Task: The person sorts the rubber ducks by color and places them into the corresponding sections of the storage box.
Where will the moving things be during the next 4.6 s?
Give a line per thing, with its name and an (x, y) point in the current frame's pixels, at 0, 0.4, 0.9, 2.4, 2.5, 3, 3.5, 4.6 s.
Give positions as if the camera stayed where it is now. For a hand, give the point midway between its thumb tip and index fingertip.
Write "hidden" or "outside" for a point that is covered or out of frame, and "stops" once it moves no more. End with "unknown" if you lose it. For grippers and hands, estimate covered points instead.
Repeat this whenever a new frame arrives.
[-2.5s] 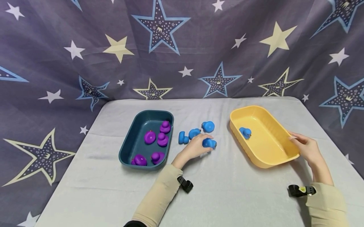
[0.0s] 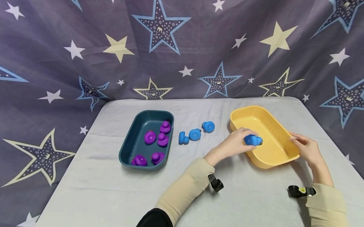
blue rubber duck: (253, 141) (258, 142) (262, 145) (268, 157) stops
left hand: (252, 141) (258, 143) (262, 145) (241, 138) (238, 138) (227, 134) (213, 130) (191, 131)

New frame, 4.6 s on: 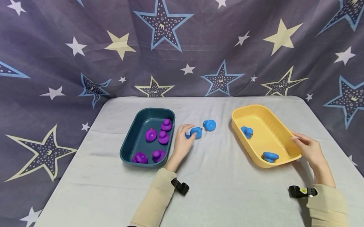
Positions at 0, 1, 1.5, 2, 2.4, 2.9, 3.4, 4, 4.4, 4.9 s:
blue rubber duck: (187, 136) (184, 136) (184, 136) (184, 136) (186, 136) (189, 135) (194, 134) (204, 132) (210, 131) (222, 131)
left hand: (192, 129) (185, 132) (183, 133) (183, 133) (185, 134) (188, 134) (193, 132) (204, 130) (210, 130) (222, 129)

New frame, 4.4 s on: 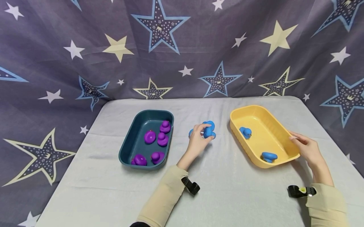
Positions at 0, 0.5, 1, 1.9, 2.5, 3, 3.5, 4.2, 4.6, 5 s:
blue rubber duck: (209, 132) (221, 131) (231, 132) (251, 137) (256, 139) (256, 147) stops
left hand: (208, 131) (220, 130) (231, 131) (252, 136) (256, 138) (255, 139) (244, 138) (226, 133) (219, 131) (210, 130)

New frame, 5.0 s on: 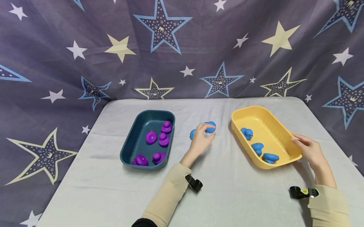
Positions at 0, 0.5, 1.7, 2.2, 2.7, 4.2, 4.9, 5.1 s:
blue rubber duck: (193, 134) (193, 134) (196, 134) (195, 134) (196, 134) (202, 131) (211, 128) (214, 127)
left hand: (211, 130) (203, 131) (195, 131) (194, 132) (193, 132) (199, 130) (208, 127) (210, 127)

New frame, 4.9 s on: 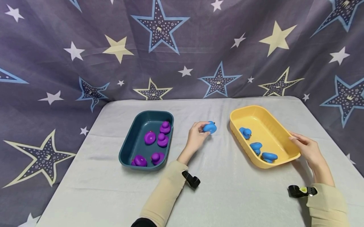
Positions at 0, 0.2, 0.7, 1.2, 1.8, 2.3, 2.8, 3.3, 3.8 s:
blue rubber duck: (210, 128) (213, 127) (222, 125) (229, 124) (237, 120) (240, 118) (241, 117) (240, 117) (255, 119)
left hand: (206, 127) (209, 126) (219, 126) (225, 124) (232, 121) (235, 118) (235, 116) (236, 116) (232, 117)

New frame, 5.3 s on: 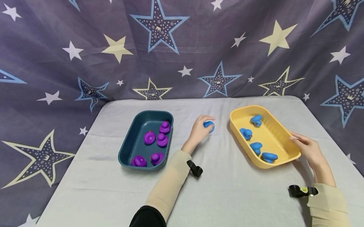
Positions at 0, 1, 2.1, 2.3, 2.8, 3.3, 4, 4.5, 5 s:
blue rubber duck: (209, 126) (208, 126) (208, 126) (208, 127) (208, 127) (209, 125) (213, 124) (219, 122) (227, 122)
left hand: (210, 122) (205, 124) (207, 125) (207, 126) (207, 126) (207, 125) (212, 124) (217, 123) (225, 122)

